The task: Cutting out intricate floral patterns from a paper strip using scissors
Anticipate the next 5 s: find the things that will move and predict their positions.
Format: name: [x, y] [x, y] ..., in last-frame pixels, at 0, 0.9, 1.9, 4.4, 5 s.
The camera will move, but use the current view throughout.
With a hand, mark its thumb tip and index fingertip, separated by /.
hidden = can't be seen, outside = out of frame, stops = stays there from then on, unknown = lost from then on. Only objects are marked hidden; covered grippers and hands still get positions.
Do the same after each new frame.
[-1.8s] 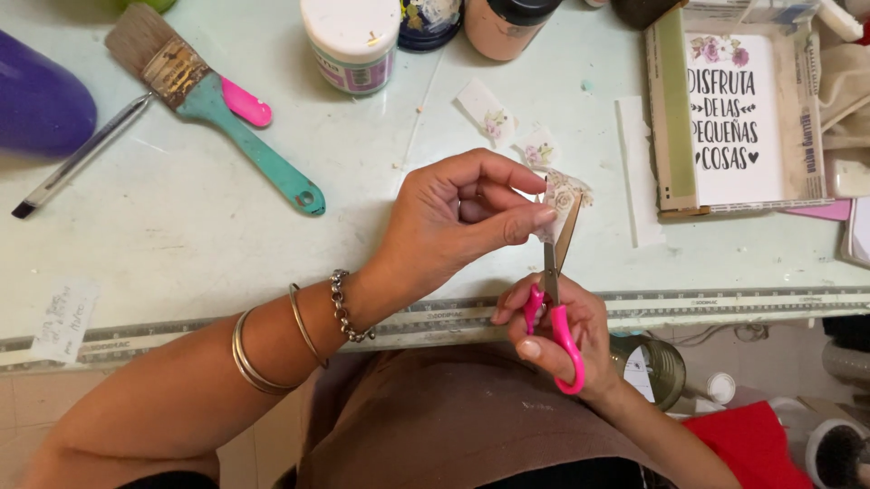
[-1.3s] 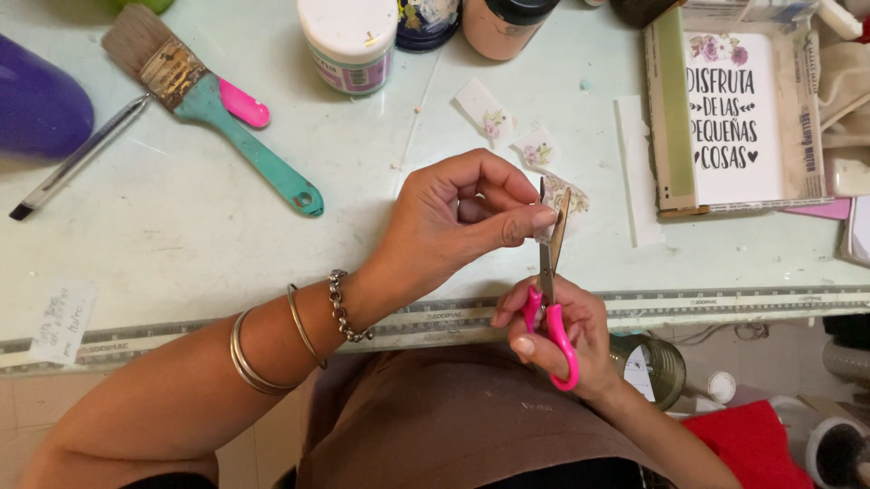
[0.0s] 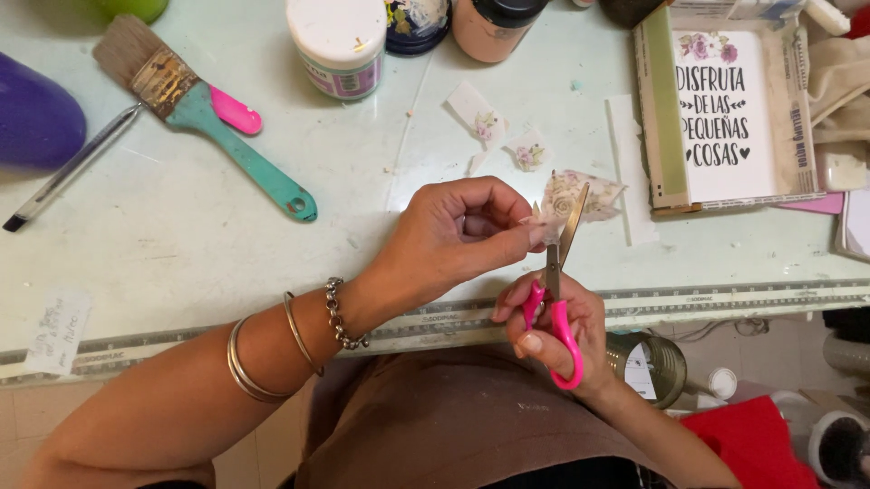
pink-handled scissors: [553, 278] [550, 278] [547, 280] [543, 278] [535, 285]
floral paper strip: [574, 202] [556, 201] [548, 210] [539, 214] [530, 222]
left hand: [543, 236]/[524, 237] [539, 233]/[524, 234] [535, 231]/[529, 239] outside [541, 172]/[546, 96]
right hand: [523, 337]/[513, 305] [516, 334]/[511, 307] [510, 336]/[509, 312] [508, 338]/[504, 313] [502, 343]/[503, 317]

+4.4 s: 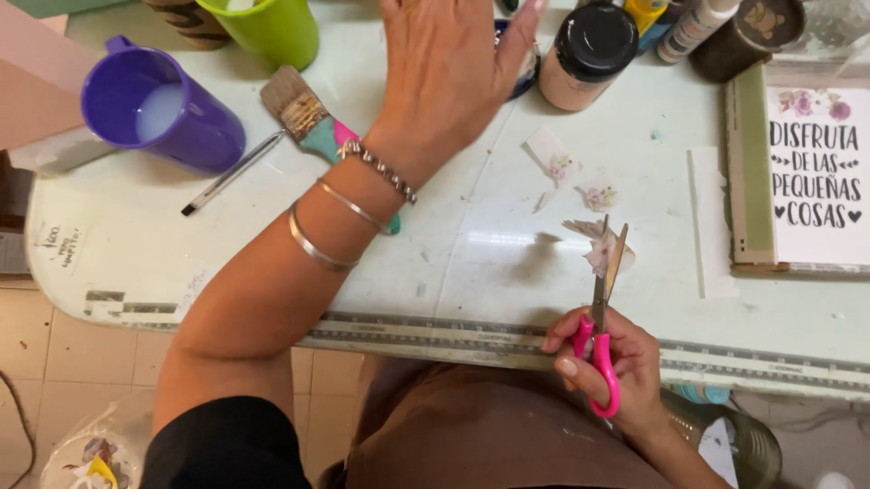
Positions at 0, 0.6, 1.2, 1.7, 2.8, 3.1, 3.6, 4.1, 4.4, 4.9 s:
floral paper strip: [602, 247] [593, 254] [620, 214] [611, 193] [617, 214] [621, 212] [625, 206] [623, 210] [630, 203] [619, 218]
left hand: [560, 28]/outside [600, 205]/[615, 141] [590, 229]/[626, 189] [577, 234]/[620, 176] [586, 259]/[635, 207] [588, 260]/[635, 210] [587, 263]/[634, 211] [588, 262]/[635, 211] [587, 264]/[636, 210] [592, 256]/[629, 209]

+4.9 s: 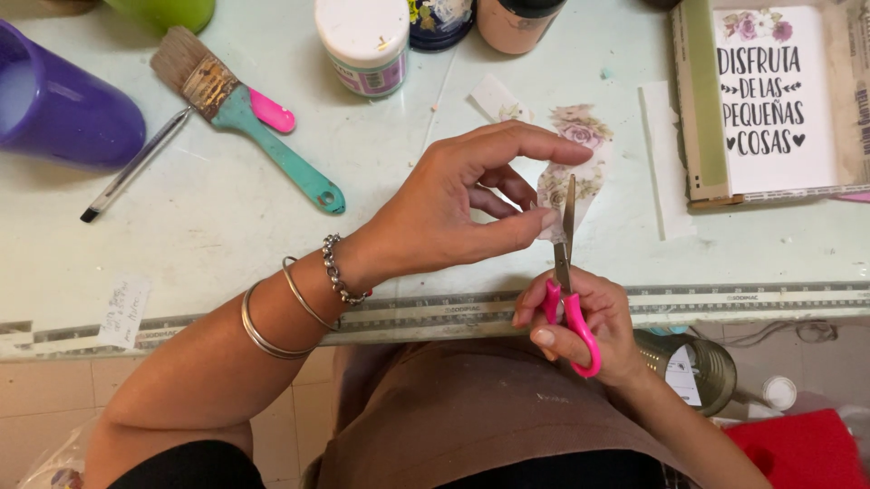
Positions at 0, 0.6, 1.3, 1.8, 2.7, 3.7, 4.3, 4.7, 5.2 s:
floral paper strip: [572, 171] [548, 165] [546, 164] [546, 164] [547, 168] [547, 171] [552, 180] [555, 181] [567, 163]
left hand: [547, 216]/[582, 160] [552, 224]/[584, 152] [553, 225]/[582, 153] [547, 224]/[583, 153] [555, 223]/[579, 155] [557, 226]/[580, 161] [563, 228]/[571, 164] [566, 229]/[569, 165] [563, 226]/[537, 132]

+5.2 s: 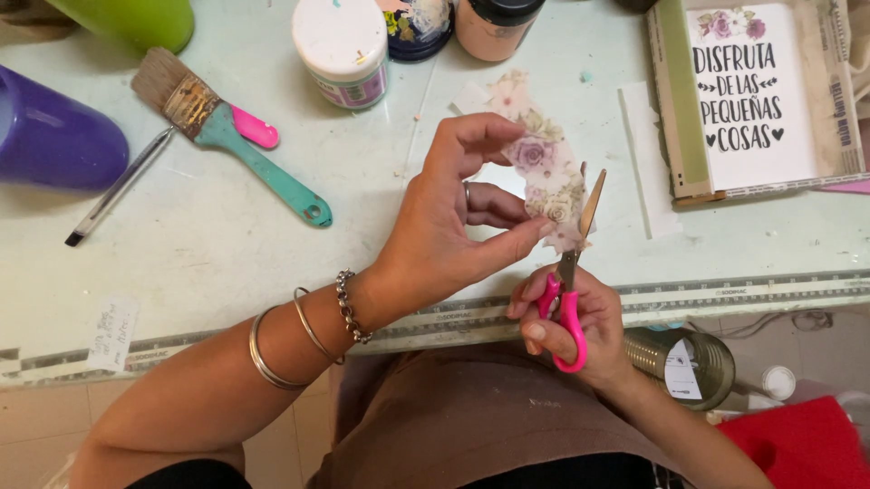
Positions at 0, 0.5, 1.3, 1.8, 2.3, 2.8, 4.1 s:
floral paper strip: [546, 168] [554, 191] [550, 193] [552, 187] stops
left hand: [546, 231]/[515, 140] [534, 201]/[500, 145] [537, 209]/[511, 161] [533, 214]/[514, 164] [538, 219]/[520, 169] [540, 224]/[522, 170] [539, 217]/[515, 164]

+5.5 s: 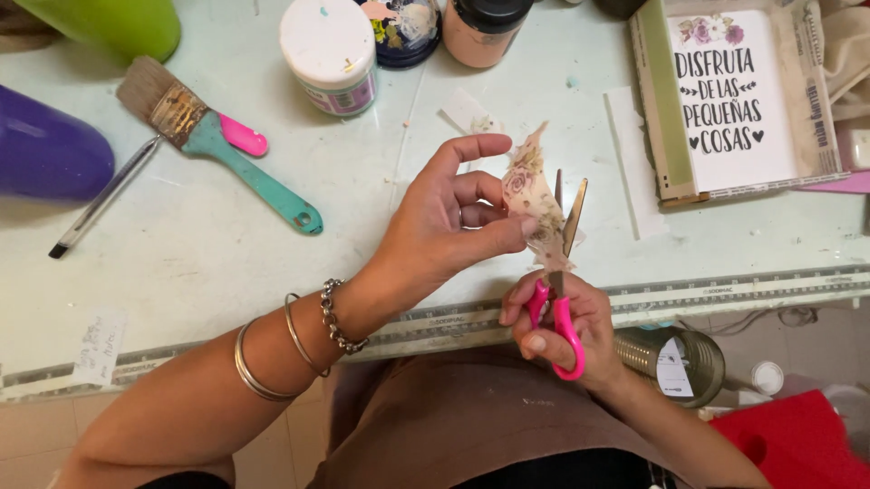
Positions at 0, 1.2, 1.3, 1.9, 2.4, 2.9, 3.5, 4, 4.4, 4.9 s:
floral paper strip: [534, 200] [538, 223] [539, 223] [544, 230] [544, 232] [544, 224] [524, 206] stops
left hand: [532, 224]/[510, 149] [545, 250]/[532, 169] [546, 251]/[533, 172] [552, 257]/[552, 200] [559, 247]/[529, 273] [534, 229]/[518, 234] [526, 228]/[531, 214] stops

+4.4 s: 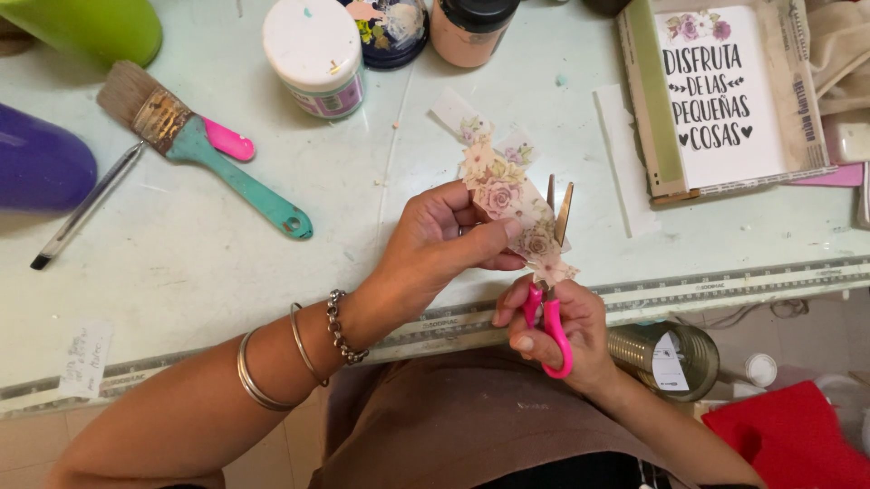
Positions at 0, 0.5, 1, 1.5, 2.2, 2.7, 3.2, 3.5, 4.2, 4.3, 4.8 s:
pink-handled scissors: [548, 281] [551, 278] [554, 274] [556, 273] [553, 276] [557, 285] [629, 203] [597, 231] [543, 283] stops
floral paper strip: [513, 208] [516, 210] [526, 231] [550, 241] [520, 218] [497, 194] [541, 202] [530, 188] [536, 191] [536, 193] [542, 186]
left hand: [516, 228]/[520, 215] [518, 231]/[520, 217] [542, 249]/[512, 275] [544, 264]/[531, 270] [528, 240]/[517, 228] [500, 206]/[500, 192] [522, 240]/[517, 227] [514, 222]/[498, 228] [518, 224]/[499, 237] stops
right hand: [516, 339]/[510, 308] [516, 334]/[510, 306] [519, 330]/[515, 304] [515, 330]/[514, 298] [513, 332]/[514, 297] [522, 346]/[521, 305] [549, 228]/[582, 223] [560, 291]/[547, 260] [521, 349]/[501, 308] [518, 344]/[501, 302] [511, 339]/[501, 300]

